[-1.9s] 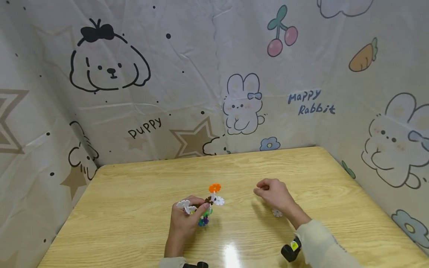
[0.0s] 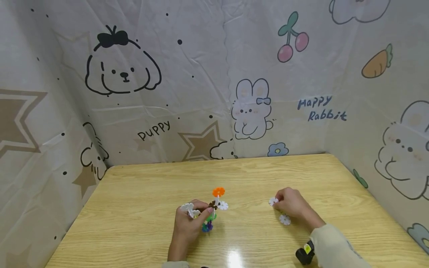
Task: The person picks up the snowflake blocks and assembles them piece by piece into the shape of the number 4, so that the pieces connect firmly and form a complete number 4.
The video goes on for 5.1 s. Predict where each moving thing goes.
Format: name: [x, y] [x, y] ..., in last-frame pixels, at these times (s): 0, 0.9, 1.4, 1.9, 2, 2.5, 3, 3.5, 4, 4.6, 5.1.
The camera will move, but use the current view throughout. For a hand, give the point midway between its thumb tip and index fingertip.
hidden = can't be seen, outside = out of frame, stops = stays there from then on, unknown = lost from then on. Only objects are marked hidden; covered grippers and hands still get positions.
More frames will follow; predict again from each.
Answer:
multicolored snowflake block assembly: [211, 209] [214, 210] [215, 211] [214, 211] [215, 211] [217, 212] [217, 212] [218, 212] [219, 214] [227, 217] [227, 218]
white snowflake block: [273, 202] [259, 200] [249, 202] [240, 206] [239, 206] [238, 207] [238, 209] [237, 210] [234, 213] hidden hidden
left hand: [211, 206] [214, 207] [215, 208] [215, 207] [215, 207] [217, 208] [218, 208] [218, 208] [219, 210] [228, 215] [228, 216]
right hand: [273, 203] [258, 200] [247, 203] [240, 205] [239, 207] [236, 208] [236, 208] [235, 210] [237, 207] [233, 210] [234, 216]

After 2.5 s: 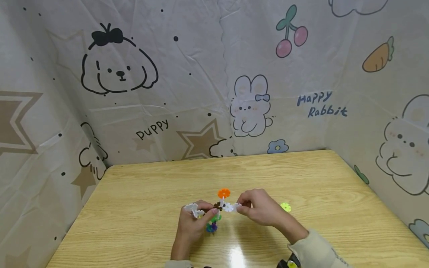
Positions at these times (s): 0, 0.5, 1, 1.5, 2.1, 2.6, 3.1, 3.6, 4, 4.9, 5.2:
multicolored snowflake block assembly: [216, 211] [217, 211] [217, 211] [219, 213] [226, 216] [226, 217] [228, 217] [228, 217] [227, 213] [230, 199] [226, 198]
white snowflake block: [237, 206] [237, 207] [236, 209] [233, 212] hidden hidden hidden [243, 224] [242, 221] [244, 212] [239, 210]
left hand: [216, 207] [217, 207] [217, 207] [218, 209] [227, 213] [227, 215] [228, 215] [228, 215] [223, 205] [218, 207] [221, 206]
right hand: [236, 207] [236, 207] [234, 209] [236, 206] [232, 209] [233, 215] [234, 215] [233, 214] [234, 208] [240, 196] [238, 195]

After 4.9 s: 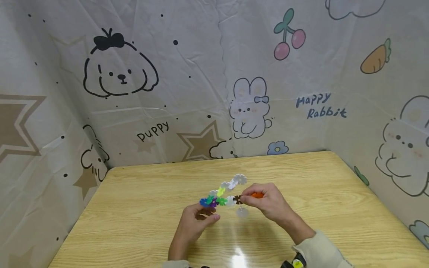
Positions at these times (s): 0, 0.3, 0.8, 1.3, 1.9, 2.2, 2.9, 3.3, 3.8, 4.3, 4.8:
multicolored snowflake block assembly: [229, 199] [225, 198] [223, 199] [220, 201] [220, 202] [221, 204] [218, 207] stops
white snowflake block: [243, 213] [237, 211] [234, 213] [232, 214] [230, 215] [231, 218] [228, 222] stops
left hand: [217, 208] [220, 206] [226, 203] [227, 202] [226, 203] [226, 203] [223, 207] stops
right hand: [239, 197] [237, 195] [234, 197] [231, 198] [230, 199] [232, 201] [250, 194] [272, 200] [282, 214] stops

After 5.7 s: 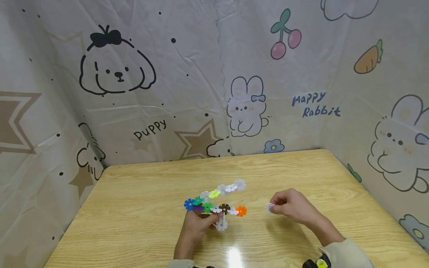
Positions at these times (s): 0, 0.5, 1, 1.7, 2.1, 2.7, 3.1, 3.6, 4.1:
white snowflake block: [270, 208] [258, 202] [245, 200] [236, 194] [232, 193] [232, 194] stops
left hand: [220, 209] [222, 208] [223, 208] [224, 205] [225, 208] [226, 206] stops
right hand: [267, 207] [255, 202] [244, 200] [235, 196] [233, 195] [233, 196] [233, 197] stops

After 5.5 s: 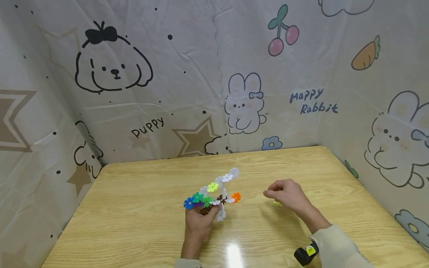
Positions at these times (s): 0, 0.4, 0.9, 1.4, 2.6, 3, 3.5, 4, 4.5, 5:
multicolored snowflake block assembly: [214, 201] [214, 201] [214, 201] [214, 201] [217, 202] [217, 203] [220, 204] [223, 204] stops
white snowflake block: [221, 216] [221, 216] [220, 216] [220, 216] [222, 218] [223, 218] [225, 220] [229, 221] stops
white snowflake block: [223, 191] [224, 191] [223, 192] [224, 192] [226, 194] [227, 194] [229, 196] [233, 196] stops
yellow-green snowflake block: [278, 203] [278, 203] [277, 200] [278, 199] [265, 197] [257, 194] [247, 193] [241, 191] [237, 189] [236, 189]
left hand: [217, 200] [218, 200] [218, 200] [217, 199] [219, 200] [220, 202] [222, 204] [227, 204] stops
right hand: [264, 191] [273, 195] [276, 198] [277, 200] [265, 196] [256, 193] [246, 191] [241, 189] [238, 186] [237, 187]

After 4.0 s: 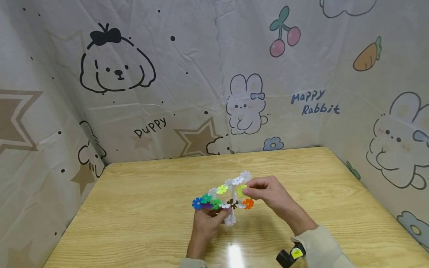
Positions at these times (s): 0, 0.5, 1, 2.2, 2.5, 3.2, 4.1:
right hand: [242, 189] [240, 186] [238, 186] [237, 191] [237, 192] [239, 196] [241, 200]

